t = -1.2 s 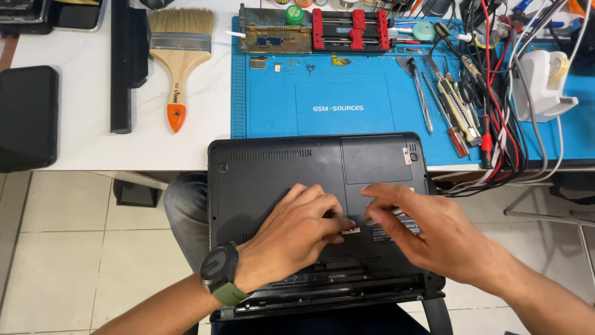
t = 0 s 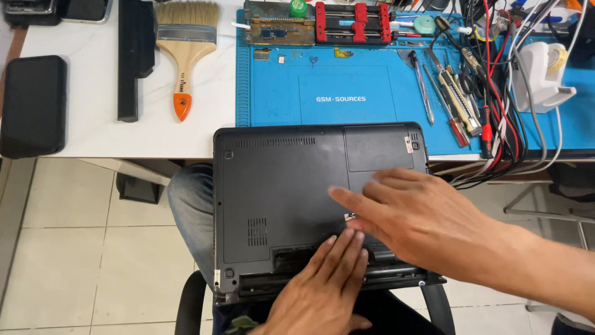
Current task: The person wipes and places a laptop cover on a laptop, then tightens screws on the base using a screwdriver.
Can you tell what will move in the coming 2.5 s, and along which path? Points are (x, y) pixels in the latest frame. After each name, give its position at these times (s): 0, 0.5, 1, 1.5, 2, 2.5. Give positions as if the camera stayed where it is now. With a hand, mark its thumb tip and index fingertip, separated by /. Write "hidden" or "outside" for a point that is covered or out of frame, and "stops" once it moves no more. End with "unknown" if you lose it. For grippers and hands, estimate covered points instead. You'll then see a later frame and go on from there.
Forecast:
left hand: (370, 323)/(362, 252) (367, 316)/(364, 248) (366, 316)/(364, 249) (365, 318)/(365, 252) (209, 207)/(210, 189) (235, 222)/(223, 200)
right hand: (350, 227)/(334, 194) (351, 229)/(348, 200) (352, 215)/(370, 214) (355, 219)/(353, 200) (381, 212)/(355, 199) (385, 216)/(346, 174)

